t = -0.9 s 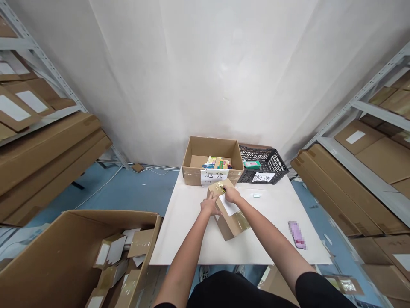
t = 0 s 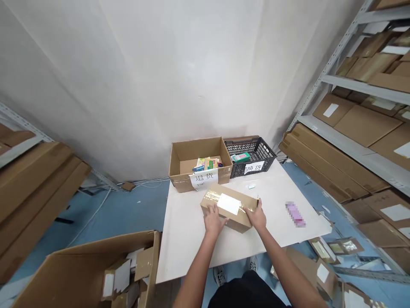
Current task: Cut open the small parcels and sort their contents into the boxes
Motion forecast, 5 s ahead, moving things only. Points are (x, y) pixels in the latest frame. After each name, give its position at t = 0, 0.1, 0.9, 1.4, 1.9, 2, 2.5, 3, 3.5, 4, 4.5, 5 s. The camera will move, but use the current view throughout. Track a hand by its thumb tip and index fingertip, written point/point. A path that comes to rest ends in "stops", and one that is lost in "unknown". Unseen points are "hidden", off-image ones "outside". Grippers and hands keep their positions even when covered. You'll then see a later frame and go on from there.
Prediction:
cardboard parcel with large white label: (229, 209) (226, 206) (222, 202) (223, 203) (222, 199) (223, 200) (228, 205) (221, 208) (224, 203) stops
black and yellow utility knife: (258, 203) (254, 195) (257, 208) (262, 215) (251, 200) (250, 189) (243, 207) (245, 189) (262, 217) (261, 215) (261, 217) (259, 209)
left hand: (226, 217)/(215, 204) (225, 222)/(214, 210) (221, 210)/(220, 199) (222, 208)/(220, 199) (215, 206)/(210, 198) (221, 213)/(214, 206) (221, 211)/(218, 202) (224, 222)/(225, 203) (236, 219)/(231, 199) stops
right hand: (247, 206)/(259, 198) (242, 201)/(254, 193) (250, 196)/(253, 203) (252, 204)/(257, 212) (241, 199)/(248, 199) (241, 189)/(249, 191) (234, 206)/(240, 204) (241, 189)/(242, 191) (257, 204)/(258, 212) (255, 201)/(257, 209) (253, 204)/(256, 212) (256, 206)/(257, 213)

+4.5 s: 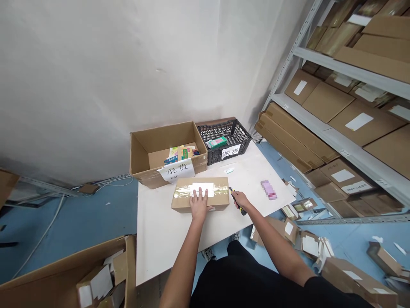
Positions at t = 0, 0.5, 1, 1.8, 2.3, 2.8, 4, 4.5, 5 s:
cardboard parcel with large white label: (201, 194) (201, 194) (201, 191) (207, 195) (211, 197) (221, 195) (216, 196) (202, 198) (179, 214)
black and yellow utility knife: (238, 203) (235, 195) (233, 209) (244, 189) stops
left hand: (213, 206)/(207, 189) (215, 205)/(207, 189) (214, 202)/(207, 188) (207, 197)/(199, 183) (208, 189)/(200, 188) (208, 197)/(210, 205) (230, 218)/(225, 211) (207, 226)/(209, 225) (176, 255)/(178, 254)
right hand: (230, 191)/(233, 198) (233, 193)/(234, 199) (233, 204)/(236, 207) (245, 182)/(246, 180) (224, 182)/(226, 175) (223, 185)/(225, 170) (229, 188)/(222, 176) (210, 194)/(203, 194) (175, 196)/(162, 188)

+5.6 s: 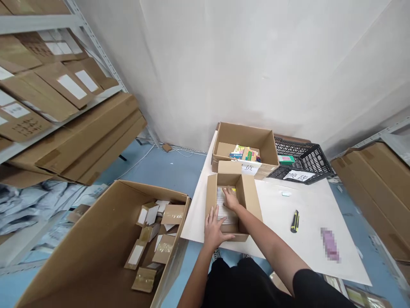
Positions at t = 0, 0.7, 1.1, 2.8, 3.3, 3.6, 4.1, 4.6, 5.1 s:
cardboard parcel with large white label: (232, 204) (233, 204) (219, 199) (205, 195) stops
yellow book with blue spine: hidden hidden (242, 191) (244, 212) (250, 209) (270, 193) (280, 176) (277, 173) (266, 163)
translucent plastic wrapping: (225, 206) (238, 196) (251, 185) hidden (263, 203) (263, 203) hidden hidden hidden
left hand: (234, 236)/(228, 220) (236, 235)/(225, 234) (216, 224)/(207, 225) unknown

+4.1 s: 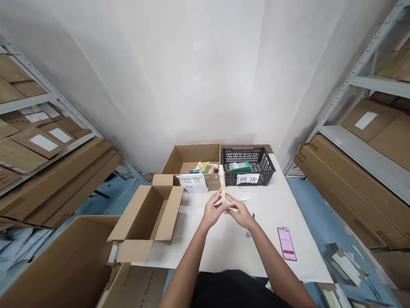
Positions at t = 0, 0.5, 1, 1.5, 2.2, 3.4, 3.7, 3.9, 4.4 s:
cardboard parcel with large white label: (150, 216) (150, 216) (150, 216) (150, 216) (150, 216) (161, 220) (178, 218) (212, 214) outside
yellow book with blue spine: (222, 184) (218, 181) (213, 175) (212, 165) stops
translucent plastic wrapping: hidden hidden hidden hidden (215, 221) (150, 228) (168, 227) stops
left hand: (223, 201)/(219, 189) (203, 191)/(201, 181) (192, 181)/(194, 172) (190, 165)/(188, 159) (209, 243)/(210, 231) (144, 259)/(147, 258) (155, 258)/(160, 258) (185, 255)/(190, 256) outside
right hand: (227, 208)/(225, 193) (224, 192)/(224, 184) (210, 178)/(214, 173) (214, 166)/(218, 162) (227, 238)/(229, 233) (149, 242)/(147, 238) (171, 259)/(177, 250) (203, 269)/(208, 263) outside

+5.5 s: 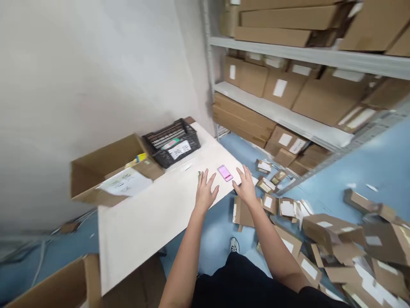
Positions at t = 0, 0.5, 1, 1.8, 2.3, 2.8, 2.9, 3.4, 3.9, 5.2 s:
cardboard parcel with shiny tape: (96, 299) (96, 299) (96, 299) (86, 301) (127, 273) (106, 304) outside outside outside (152, 203)
left hand: (217, 186)/(216, 174) (71, 288)/(57, 276) outside outside unknown
right hand: (234, 181)/(236, 169) (95, 262)/(79, 250) outside (68, 307)/(59, 305) (117, 280)/(111, 271) (98, 307)/(84, 300) outside outside outside (192, 182)/(188, 173)

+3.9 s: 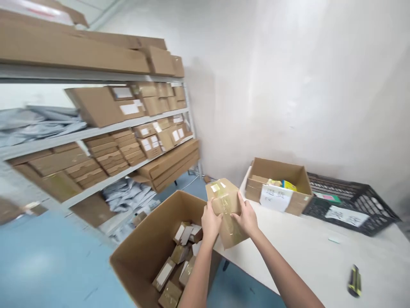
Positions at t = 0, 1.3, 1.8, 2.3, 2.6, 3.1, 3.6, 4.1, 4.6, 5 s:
black and yellow utility knife: (354, 281) hidden (352, 272) (329, 230) (292, 215) (291, 215) (309, 253) (348, 260) (359, 242) (359, 269)
cardboard parcel with shiny tape: (227, 212) (304, 233) (295, 231) (297, 236) (294, 235) (294, 235) (294, 234) (299, 232) (311, 236) (309, 233)
left hand: (220, 215)/(213, 198) (304, 242)/(288, 214) (296, 241)/(282, 214) (299, 245)/(287, 216) (299, 245)/(288, 215) (292, 243)/(288, 216) (288, 239)/(287, 215) (295, 237)/(292, 218) (316, 246)/(301, 231) (313, 246)/(303, 227)
right hand: (234, 213)/(239, 192) (370, 271)/(364, 251) (355, 273)/(358, 275) (328, 233)/(333, 228) (295, 215)/(294, 207) (294, 217)/(291, 210) (315, 257)/(308, 246) (341, 261)/(356, 254) (367, 238)/(362, 239) (360, 254)/(358, 255)

